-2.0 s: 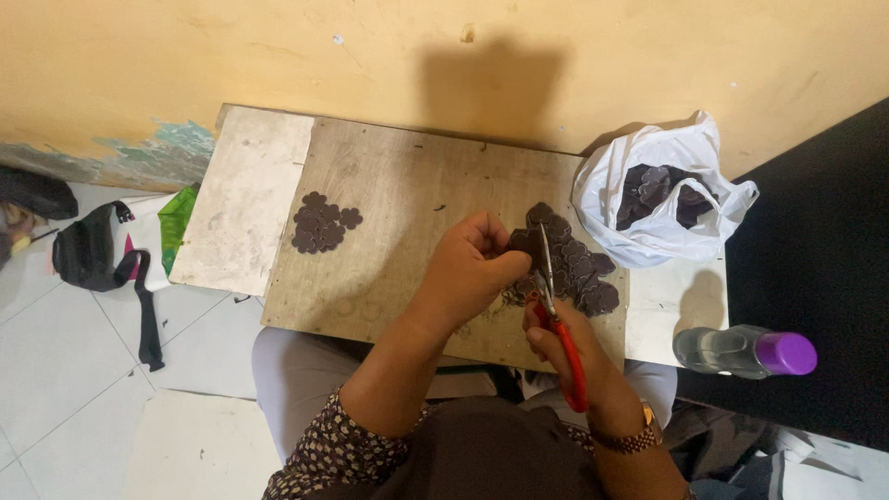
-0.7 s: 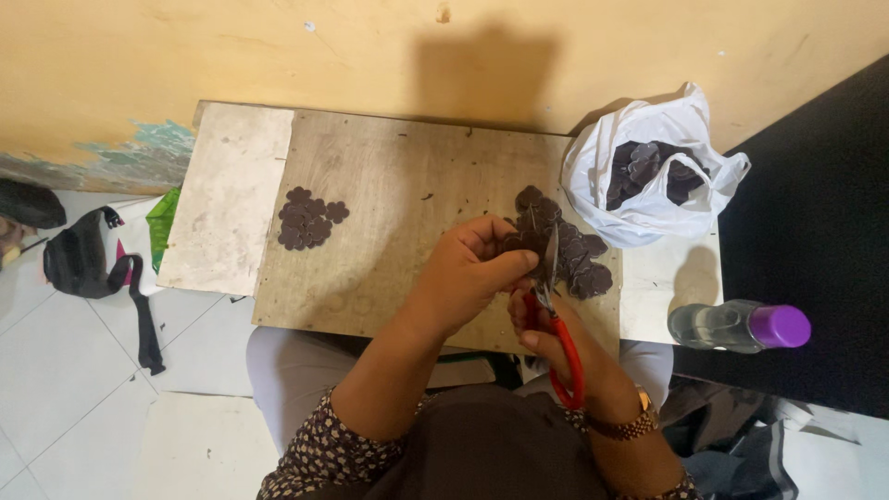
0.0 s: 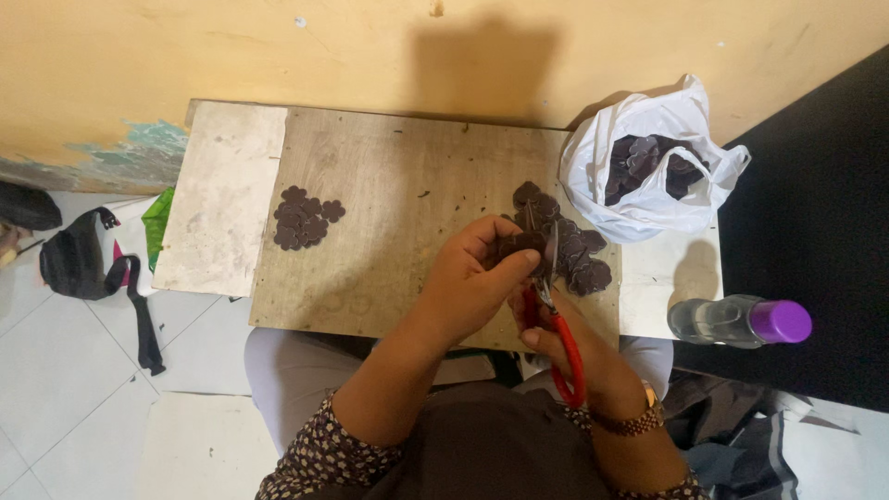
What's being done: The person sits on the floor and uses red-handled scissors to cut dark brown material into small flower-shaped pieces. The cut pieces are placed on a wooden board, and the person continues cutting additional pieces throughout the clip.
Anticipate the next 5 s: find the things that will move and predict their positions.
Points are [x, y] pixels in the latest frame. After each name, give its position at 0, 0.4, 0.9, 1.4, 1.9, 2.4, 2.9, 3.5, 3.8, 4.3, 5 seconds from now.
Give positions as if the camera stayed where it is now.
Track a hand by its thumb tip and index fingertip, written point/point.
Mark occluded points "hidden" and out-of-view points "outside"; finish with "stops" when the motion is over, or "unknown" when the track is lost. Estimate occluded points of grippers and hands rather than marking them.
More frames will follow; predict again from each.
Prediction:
dark brown flower-shaped piece: [522, 250] [537, 267] [531, 269] [532, 270] [531, 270] [532, 259] [525, 257] [504, 263] stops
left hand: [532, 256]/[530, 252] [539, 268]/[536, 265] [529, 261]/[530, 257] [527, 262]/[531, 257] [526, 261]/[528, 257] [526, 250]/[531, 247] [524, 247]/[528, 242] [508, 256]/[511, 257] stops
right hand: [522, 335]/[513, 309] [528, 334]/[517, 303] [533, 337]/[520, 303] [537, 343]/[520, 311] [536, 340]/[521, 315] [526, 327]/[523, 307] [528, 322]/[529, 319] [521, 339]/[510, 326] [520, 335]/[513, 325] [518, 332]/[515, 326] [521, 333]/[522, 334]

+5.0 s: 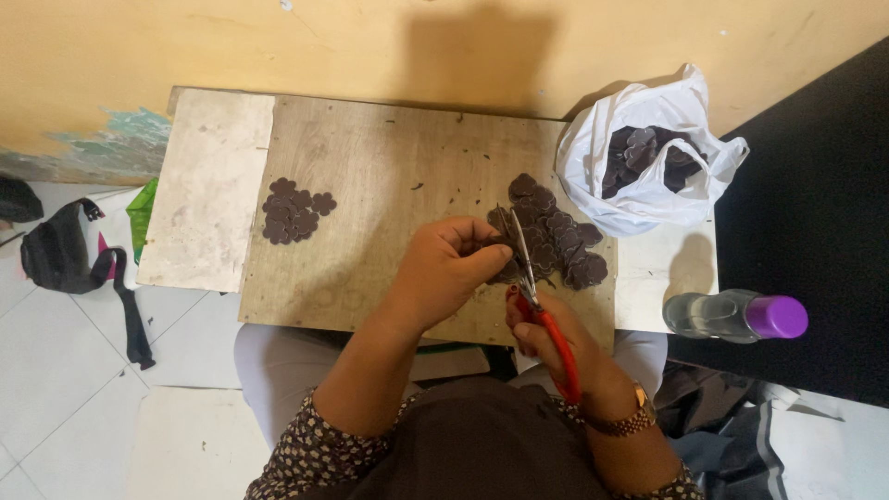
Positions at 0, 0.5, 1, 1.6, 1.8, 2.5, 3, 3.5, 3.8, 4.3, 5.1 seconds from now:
dark brown flower-shaped piece: [501, 258] [497, 256] [500, 243] [486, 245] [485, 245] [487, 230] [497, 231] [500, 230] [495, 230] [487, 237] [494, 232]
right hand: [517, 330]/[518, 330] [515, 326]/[524, 330] [512, 321]/[515, 319] [508, 326]/[515, 322] [508, 325]/[515, 323] [505, 329]/[501, 316] [505, 322]/[502, 309] [507, 320]/[507, 315] [506, 323]/[512, 320] [509, 329]/[518, 327] [505, 329]/[506, 320]

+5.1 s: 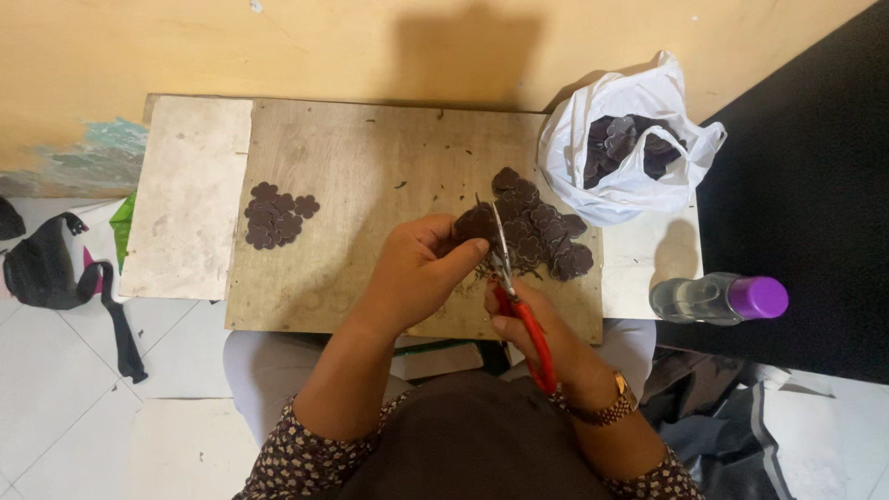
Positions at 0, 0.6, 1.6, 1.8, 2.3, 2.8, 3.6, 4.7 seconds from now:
dark brown flower-shaped piece: [476, 226] [473, 226] [472, 233] [473, 234] [468, 234] [481, 240] [497, 254] [495, 259]
left hand: [480, 245]/[484, 248] [477, 244]/[479, 247] [476, 252]/[478, 257] [477, 252]/[482, 256] [476, 243]/[476, 241] [484, 248]/[485, 248] [500, 262]/[498, 259] [499, 257]/[500, 256]

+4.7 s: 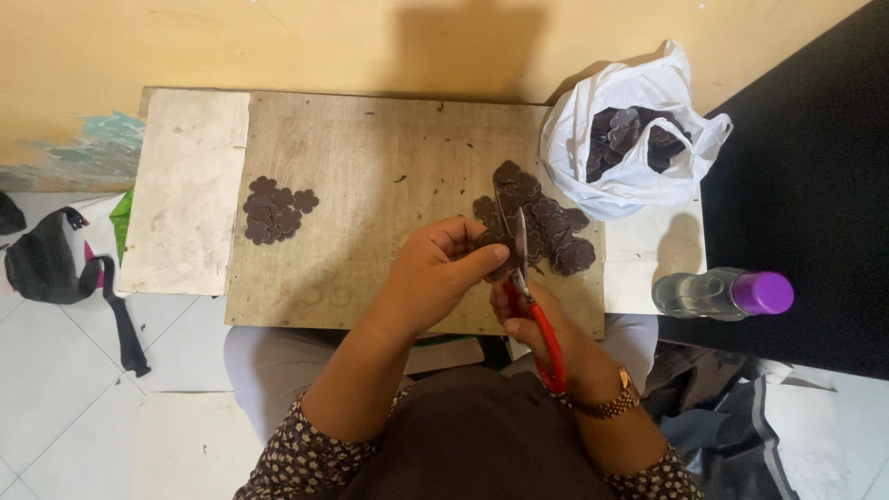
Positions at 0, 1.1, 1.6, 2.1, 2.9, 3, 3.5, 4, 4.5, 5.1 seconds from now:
dark brown flower-shaped piece: [496, 254] [491, 248] [498, 239] [492, 239] [471, 238] [468, 237] [459, 235] [465, 231] [476, 236] [475, 233]
left hand: [500, 252]/[501, 252] [491, 243]/[499, 242] [499, 234]/[504, 235] [491, 234]/[496, 232] [474, 235]/[481, 234] [472, 235]/[477, 234] [468, 236]/[471, 237] [465, 238]/[473, 235] [478, 245]/[480, 236] [480, 242]/[477, 227]
right hand: [504, 328]/[497, 306] [507, 327]/[497, 310] [505, 310]/[507, 303] [502, 308]/[508, 305] [499, 317]/[508, 318] [497, 317]/[507, 319] [498, 318]/[505, 321] [505, 316]/[500, 310] [491, 330]/[486, 307] [490, 326]/[489, 309]

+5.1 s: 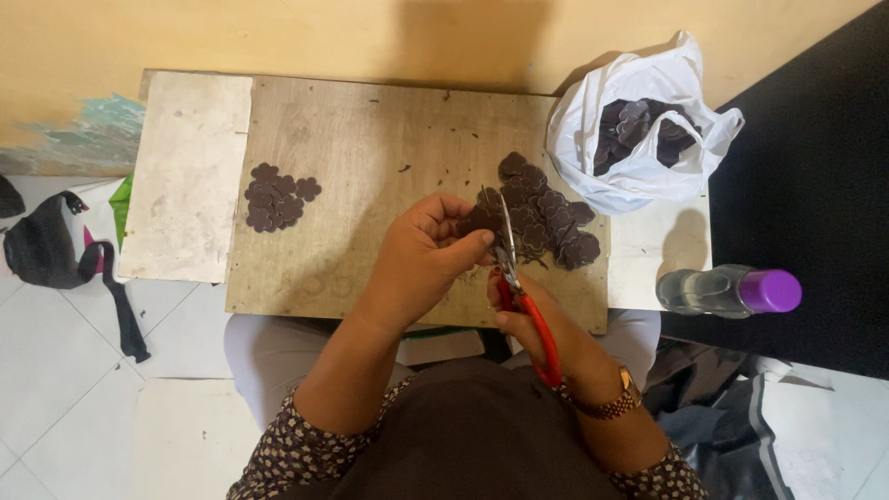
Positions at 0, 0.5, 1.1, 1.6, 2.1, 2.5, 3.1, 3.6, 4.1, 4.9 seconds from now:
dark brown flower-shaped piece: [481, 225] [478, 228] [473, 231] [465, 236] [462, 241] [463, 241] [473, 242] [492, 243] [490, 239] [481, 243]
left hand: [486, 235]/[482, 219] [483, 238]/[477, 220] [477, 244]/[460, 220] [470, 249]/[451, 221] [469, 253]/[446, 228] [469, 252]/[446, 228] [478, 251]/[463, 226] [495, 249]/[491, 241] [496, 252]/[494, 238] [486, 258]/[475, 234]
right hand: [493, 319]/[492, 302] [498, 318]/[503, 311] [499, 322]/[507, 317] [495, 329]/[510, 322] [490, 334]/[498, 321] [492, 332]/[502, 321] [496, 334]/[484, 310] [501, 332]/[482, 307] [502, 329]/[489, 302] [500, 336]/[494, 306]

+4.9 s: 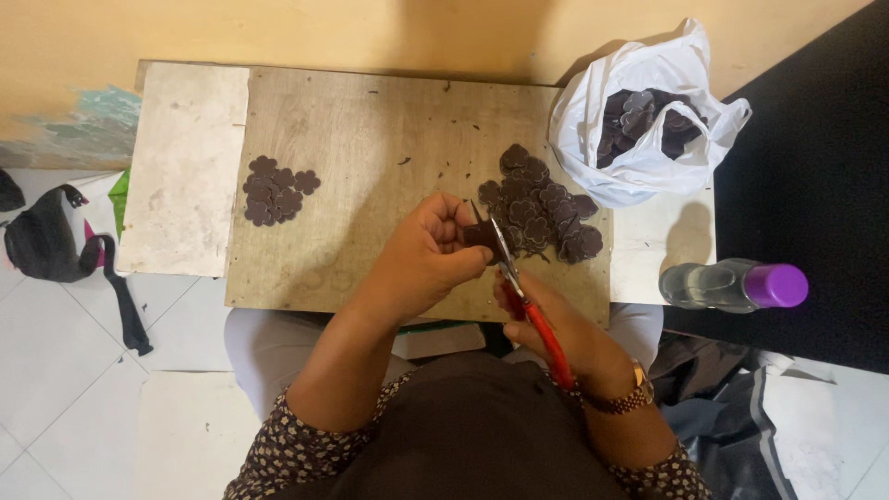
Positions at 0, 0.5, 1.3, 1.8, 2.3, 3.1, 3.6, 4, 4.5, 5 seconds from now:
red-handled scissors: [520, 292] [519, 293] [524, 290] [524, 288] [522, 297] [524, 296] [527, 284] [535, 267] stops
dark brown flower-shaped piece: [482, 237] [481, 237] [495, 239] [492, 238] [492, 243] [494, 244] [505, 239] [512, 225] stops
left hand: [487, 253]/[476, 228] [486, 245]/[476, 234] [502, 247]/[498, 241] [494, 241]/[491, 229] [492, 247]/[487, 239] [491, 245]/[486, 240] [508, 241]/[506, 230] [514, 227]/[511, 222] [505, 224]/[505, 217] [507, 224]/[505, 217]
right hand: [501, 331]/[495, 300] [505, 329]/[499, 305] [507, 327]/[492, 303] [509, 328]/[489, 295] [514, 338]/[495, 314] [517, 340]/[489, 301] [509, 319]/[493, 285] [517, 302]/[503, 276] [516, 313]/[499, 283] [512, 302]/[505, 287]

